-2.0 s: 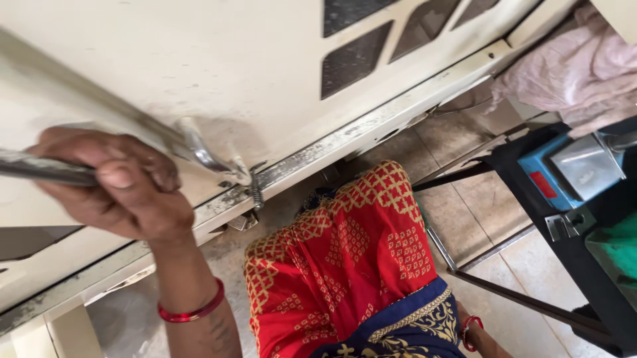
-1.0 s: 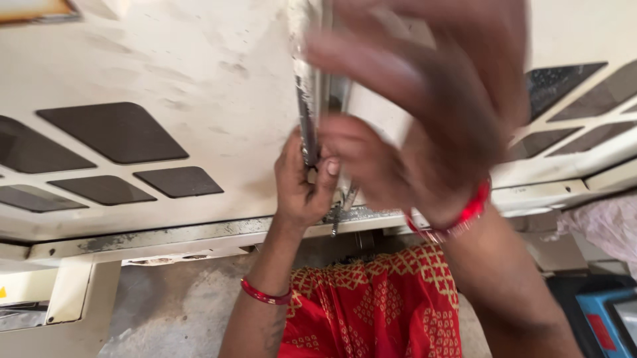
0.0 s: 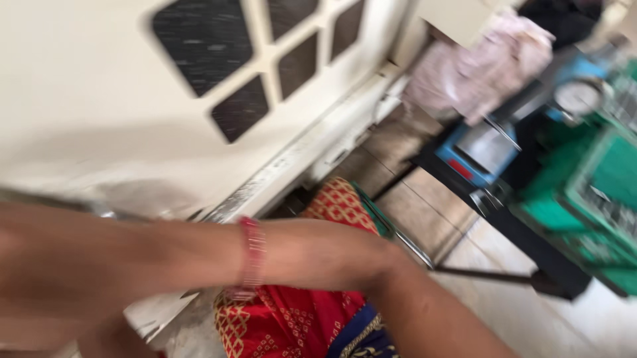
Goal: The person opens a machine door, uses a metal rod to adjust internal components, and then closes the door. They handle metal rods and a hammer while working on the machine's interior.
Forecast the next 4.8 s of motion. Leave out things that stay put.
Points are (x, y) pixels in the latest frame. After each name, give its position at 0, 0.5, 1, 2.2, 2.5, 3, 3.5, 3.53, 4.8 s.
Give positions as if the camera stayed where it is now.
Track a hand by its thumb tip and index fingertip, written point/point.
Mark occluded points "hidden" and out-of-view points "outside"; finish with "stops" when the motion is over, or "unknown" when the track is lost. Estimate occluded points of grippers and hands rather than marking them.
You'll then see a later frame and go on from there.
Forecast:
dark steel rod with stepped tip: hidden hidden hidden hidden hidden hidden (290, 217) (279, 220) (243, 354)
shiny steel rod with stepped tip: hidden hidden hidden hidden hidden hidden (309, 221) (298, 224) outside
left hand: (75, 251)/(70, 244) (67, 252)/(73, 257) (44, 272)/(64, 290) outside (2, 271)/(24, 259) (2, 271)/(37, 279) (62, 232)/(30, 231) (72, 235)/(33, 229) (202, 333)/(247, 303)
right hand: (24, 323)/(5, 321) (595, 130)/(584, 125) (567, 185)/(592, 190) (559, 169)/(564, 172) (578, 150)/(578, 151) (628, 183)/(617, 176) (284, 227)/(279, 213) (274, 232)/(268, 218) (233, 339)/(221, 340)

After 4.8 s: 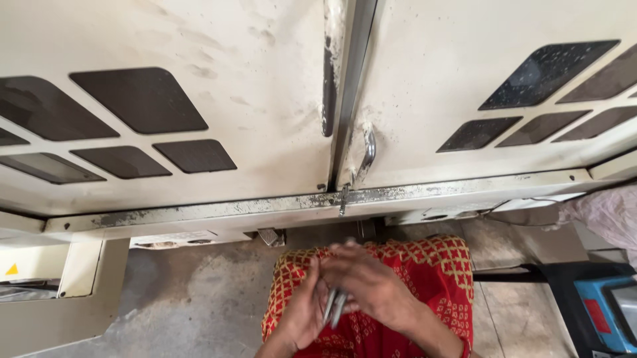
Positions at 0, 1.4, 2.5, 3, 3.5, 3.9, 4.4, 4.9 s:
dark steel rod with stepped tip: (329, 303) (302, 95) (298, 95) (300, 92) stops
shiny steel rod with stepped tip: (338, 308) (371, 172) (366, 172) (367, 164) stops
left hand: (311, 262)/(346, 270) (269, 49)/(319, 118) (263, 61)/(311, 119) stops
right hand: (337, 286)/(330, 279) (335, 170)/(347, 160) (331, 168)/(343, 163) stops

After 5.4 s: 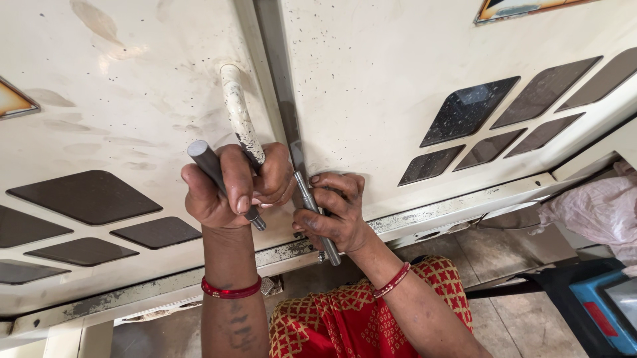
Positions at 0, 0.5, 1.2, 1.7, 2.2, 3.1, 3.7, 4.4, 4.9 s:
left hand: (178, 170)/(235, 209) (178, 173)/(234, 209) (178, 171)/(236, 208) (180, 171)/(238, 207) (183, 171)/(240, 205) (185, 174)/(246, 205) (188, 176)/(251, 206) (181, 177)/(244, 209) (181, 178)/(243, 210)

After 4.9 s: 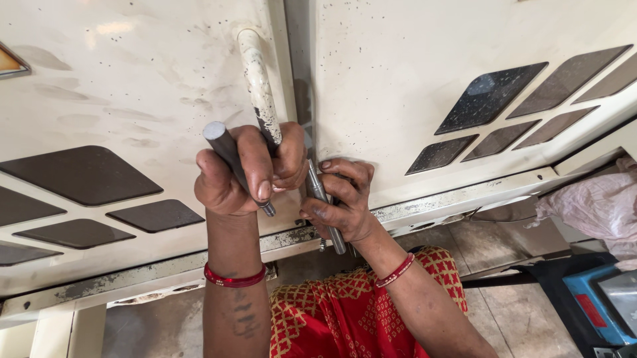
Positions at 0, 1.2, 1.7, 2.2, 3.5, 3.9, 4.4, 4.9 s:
cream sliding machine door with white handle: (99, 123) (99, 123) (99, 123) (99, 123) (99, 123) (99, 123) (93, 120) (51, 129)
dark steel rod with stepped tip: (238, 169) (233, 174) (234, 173) (236, 172) (239, 171) (239, 169) (237, 172) (200, 186)
left hand: (194, 157)/(257, 195) (187, 166)/(258, 200) (191, 166)/(259, 199) (194, 164)/(262, 198) (196, 161)/(263, 195) (198, 159)/(261, 196) (190, 165)/(253, 206) (148, 186)/(217, 216)

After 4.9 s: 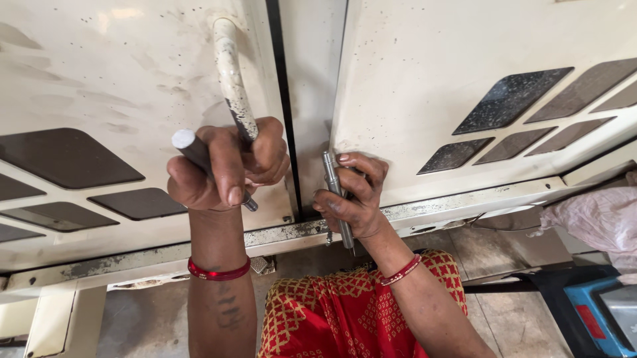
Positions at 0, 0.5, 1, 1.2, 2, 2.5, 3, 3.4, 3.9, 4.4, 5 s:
cream sliding machine door with white handle: (72, 105) (42, 107) (42, 105) (40, 105) (37, 107) (41, 104) (41, 106) (40, 108) stops
dark steel rod with stepped tip: (213, 169) (183, 175) (184, 175) (184, 174) (180, 176) (181, 174) (178, 174) stops
left hand: (163, 165)/(227, 200) (124, 176)/(193, 206) (125, 174)/(194, 204) (123, 175)/(195, 203) (120, 177)/(193, 207) (121, 174)/(194, 205) (118, 177)/(191, 205) (117, 179)/(189, 208) (116, 178)/(187, 207) (111, 179)/(185, 209) (112, 182)/(185, 209)

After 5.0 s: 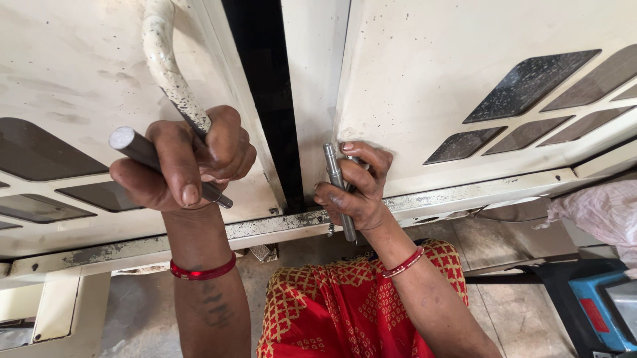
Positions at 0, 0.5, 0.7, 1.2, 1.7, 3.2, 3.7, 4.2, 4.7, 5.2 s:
cream sliding machine door with white handle: (25, 94) (22, 93) (20, 93) (20, 93) (16, 93) (20, 90) (21, 90) (46, 89) (52, 87) (41, 86)

